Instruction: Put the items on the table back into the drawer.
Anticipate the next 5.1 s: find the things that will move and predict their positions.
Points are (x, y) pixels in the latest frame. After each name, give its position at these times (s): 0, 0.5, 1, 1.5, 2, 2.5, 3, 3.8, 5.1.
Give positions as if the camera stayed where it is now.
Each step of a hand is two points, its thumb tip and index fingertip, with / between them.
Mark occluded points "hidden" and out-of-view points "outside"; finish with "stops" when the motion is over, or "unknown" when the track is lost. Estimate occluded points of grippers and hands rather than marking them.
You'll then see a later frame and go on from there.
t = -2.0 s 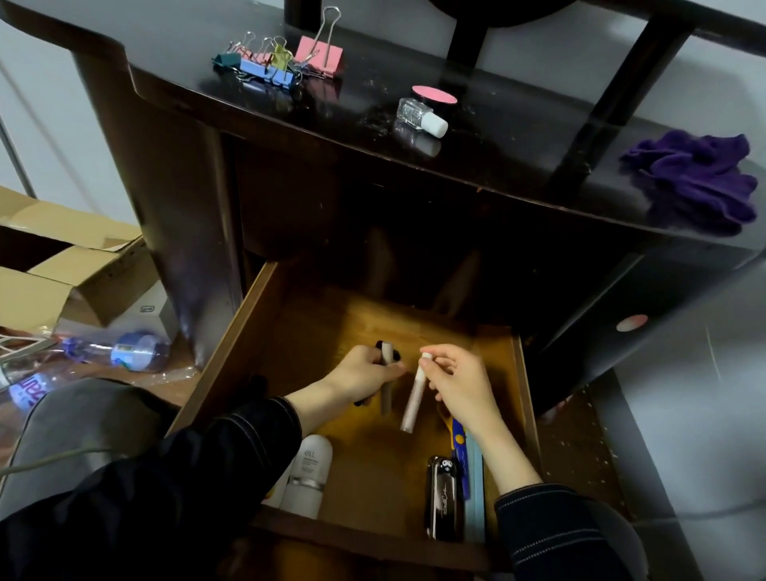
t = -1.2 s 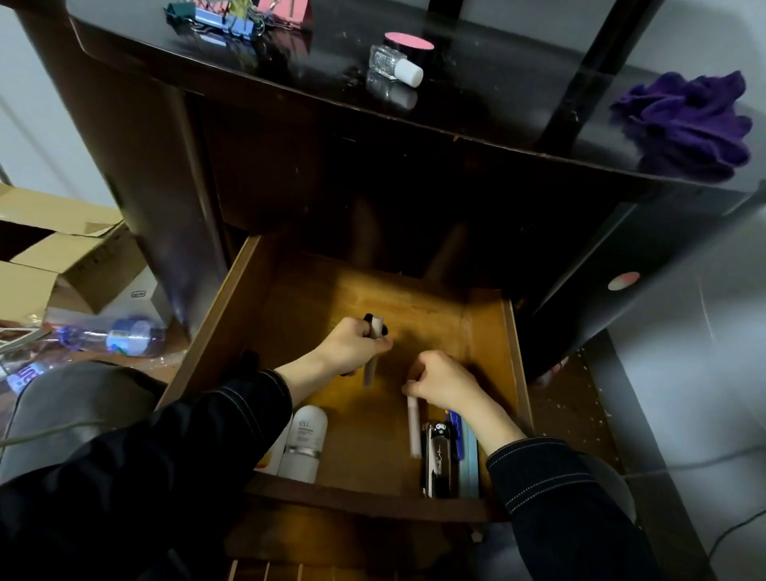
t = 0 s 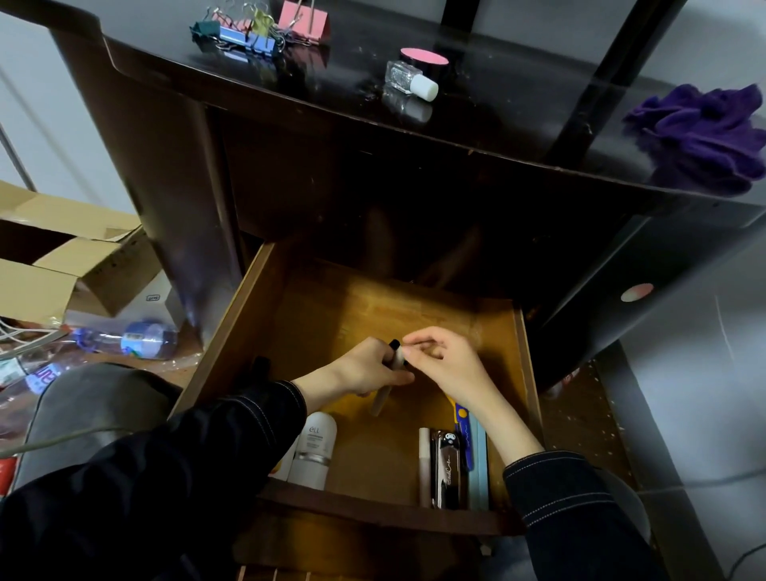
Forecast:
taupe cosmetic stick: (388, 382) (418, 390) (418, 428) (414, 456) (414, 467) stops
black makeup brush: hidden (369, 349) (372, 355) (372, 356) (372, 355) (393, 363) (410, 362) (404, 423) (404, 462)
left hand: (411, 374)/(393, 381) (372, 347)/(390, 342) (374, 351)/(396, 348) (372, 351)/(393, 348) (371, 350)/(395, 349) (387, 365)/(388, 349) (404, 366)/(398, 350) (378, 354)/(384, 343) (381, 352)/(385, 341)
right hand: (404, 350)/(402, 342) (424, 350)/(418, 344) (409, 394)/(418, 384) (405, 422)/(411, 410) (410, 437)/(412, 428) (434, 340)/(429, 337) (429, 338)/(427, 323) (410, 390)/(403, 379) (404, 426)/(401, 419)

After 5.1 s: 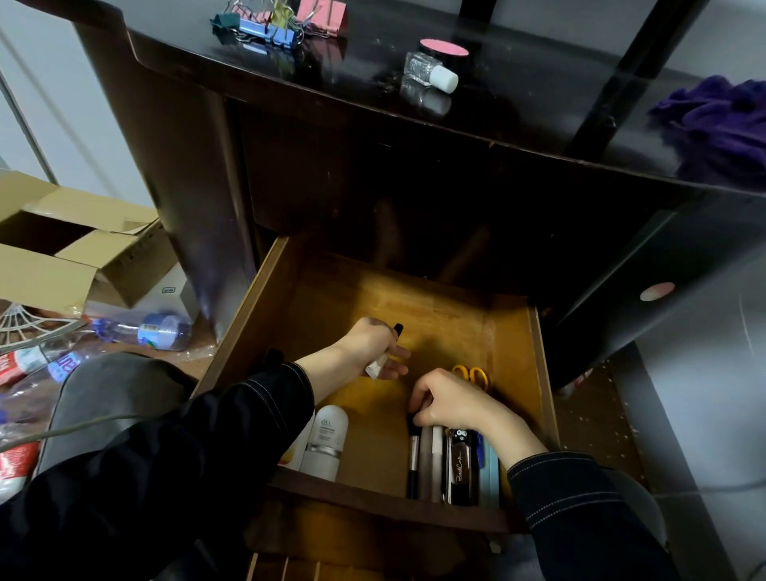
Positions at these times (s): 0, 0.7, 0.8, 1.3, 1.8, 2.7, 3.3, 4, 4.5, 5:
small tube with black cap: (384, 353) (402, 347) (404, 334) (404, 386) (398, 427) (401, 465) (401, 466) hidden hidden hidden
bunch of colorful binder clips: (259, 25) (259, 25) (259, 25) (259, 25) (259, 25) (259, 25) (259, 25) (259, 25) (278, 27) (294, 37)
left hand: (393, 347)/(397, 337) (416, 348)/(406, 340) (410, 336)/(400, 329) (384, 356)/(391, 360) (367, 364)/(371, 373) (374, 363)/(374, 369) (375, 363)/(370, 374) (357, 209)/(380, 206) (312, 24)/outside (298, 20)/(273, 14)
right hand: (415, 421)/(412, 414) (423, 345)/(416, 340) (424, 344)/(419, 338) (416, 357)/(416, 345) (397, 392)/(396, 382) (402, 436)/(406, 423) (399, 432)/(410, 418) (432, 208)/(428, 220) (322, 36)/(331, 17) (360, 24)/(348, 28)

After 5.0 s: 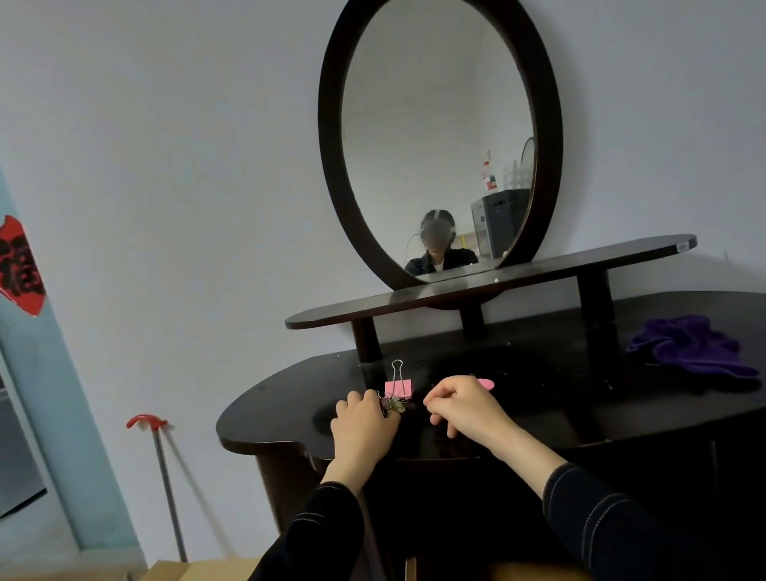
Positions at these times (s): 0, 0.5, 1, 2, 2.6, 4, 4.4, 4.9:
bunch of colorful binder clips: (385, 406) (401, 405) (404, 401) (406, 405) (410, 402) (421, 386) (425, 392) outside
left hand: (391, 405)/(375, 404) (401, 404)/(392, 408) (408, 403)/(399, 408) (397, 396)/(396, 416) (416, 412)/(397, 425) (415, 366)/(428, 366) (412, 365)/(429, 368) (514, 520)/(540, 557)
right hand: (432, 405)/(426, 408) (410, 412)/(408, 386) (418, 409)/(408, 378) (406, 400)/(408, 390) (424, 387)/(428, 395) (435, 374)/(422, 367) (435, 370)/(429, 358) (519, 559)/(510, 557)

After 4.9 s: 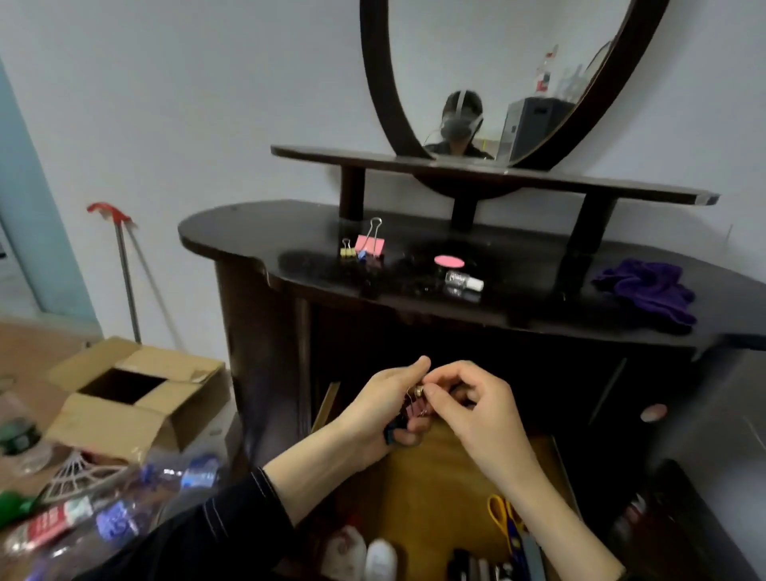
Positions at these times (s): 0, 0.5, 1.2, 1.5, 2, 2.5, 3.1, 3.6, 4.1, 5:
bunch of colorful binder clips: (410, 410) (413, 488) (412, 484) (407, 480) (406, 467) (410, 463) (414, 466) (415, 465) (402, 460) (402, 501)
small yellow binder clip: (418, 392) (421, 433) (425, 472) (422, 469) (431, 453) (441, 443) (447, 457) (453, 453) (433, 535) hidden
small teal binder clip: hidden hidden hidden hidden (392, 486) (396, 481) (402, 485) outside stops
small pink binder clip: (418, 409) (420, 488) (419, 489) (412, 481) (414, 467) (417, 458) (425, 462) (422, 464) (406, 464) hidden
left hand: (435, 362)/(444, 393) (431, 447)/(432, 481) (423, 428)/(430, 477) (422, 438)/(429, 469) (428, 447)/(429, 465) (437, 434)/(436, 457) (425, 450)/(429, 451) (427, 455)/(429, 460) (420, 440)/(411, 455) (423, 490)/(420, 496)
right hand: (427, 388)/(421, 384) (426, 474)/(423, 470) (430, 465)/(421, 466) (426, 465)/(422, 471) (438, 463)/(434, 451) (446, 458)/(446, 443) (443, 477)/(443, 467) (453, 473)/(448, 471) (439, 521)/(430, 521) (425, 580)/outside

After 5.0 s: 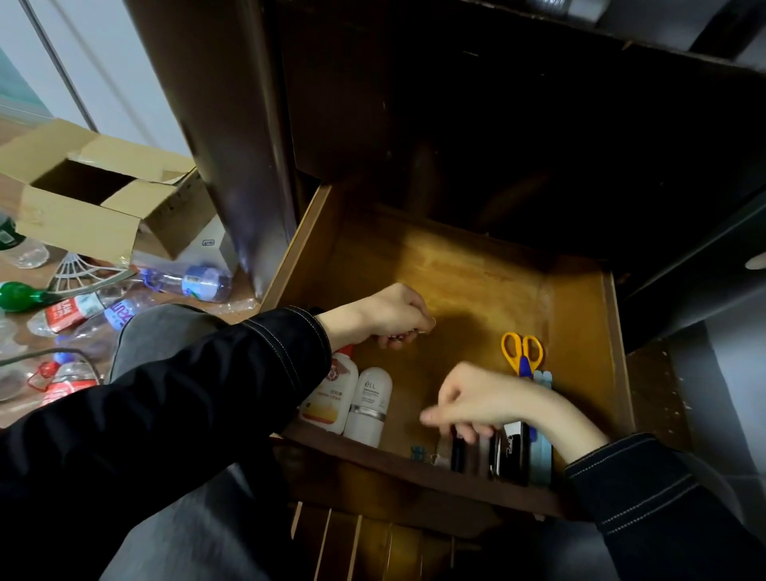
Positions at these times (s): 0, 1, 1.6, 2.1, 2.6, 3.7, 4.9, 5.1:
bunch of colorful binder clips: (403, 334) (407, 325) (416, 323) (416, 307) (407, 301) (412, 303) (421, 315) (422, 314)
small yellow binder clip: hidden hidden hidden (468, 301) (418, 455) stops
small teal binder clip: (419, 453) (395, 451) stops
left hand: (431, 325)/(426, 332) (439, 311)/(434, 317) (440, 314)/(443, 314) (448, 292)/(446, 284) (431, 290)/(430, 290) (423, 286)/(435, 297) (429, 317)/(439, 303) (431, 315)/(439, 303)
right hand: (422, 412)/(449, 429) (384, 439)/(402, 436) (450, 306)/(445, 305) (479, 295)/(474, 298) (427, 432)/(422, 437) (419, 392)/(435, 409) (465, 306)/(454, 300) (462, 309)/(453, 303)

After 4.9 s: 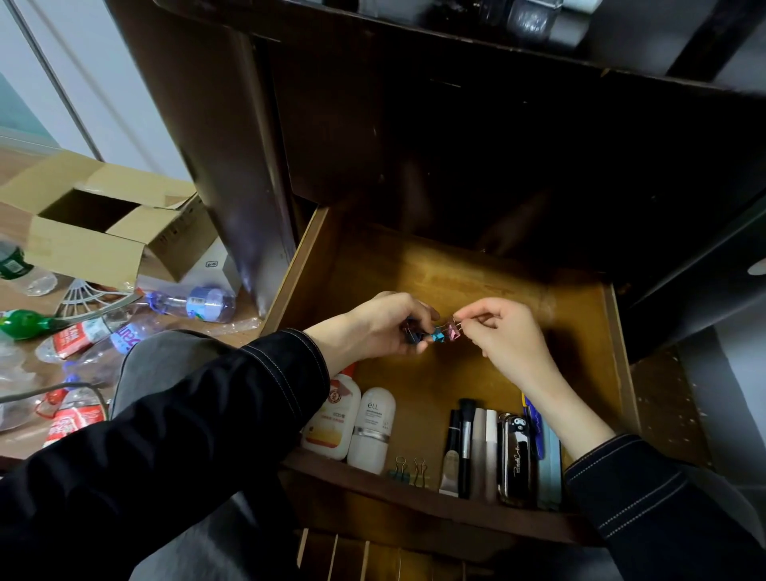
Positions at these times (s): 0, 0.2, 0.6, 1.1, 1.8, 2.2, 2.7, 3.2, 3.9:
bunch of colorful binder clips: (421, 333) (423, 332) (432, 325) (400, 310) (405, 313) (413, 316) (410, 315) (408, 312) (412, 321)
small pink binder clip: (454, 332) (454, 336) (443, 364) (429, 418) (411, 434) (402, 461) stops
small teal binder clip: (438, 337) (438, 336) (432, 346) (408, 311) (415, 313) (420, 317) (418, 316) (416, 313) (425, 321)
left hand: (429, 336)/(439, 321) (431, 334)/(438, 321) (430, 332)/(448, 331) (394, 305)/(408, 297) (400, 309)/(414, 303) (406, 310)/(420, 304) (406, 310)/(419, 305) (402, 309)/(416, 302) (412, 318)/(426, 309)
right hand: (465, 322)/(454, 318) (462, 326)/(453, 320) (455, 363)/(450, 337) (439, 404)/(426, 405) (411, 424)/(415, 429) (403, 451)/(416, 453) (396, 449)/(414, 456) (422, 464)/(428, 466) (431, 388)/(443, 407)

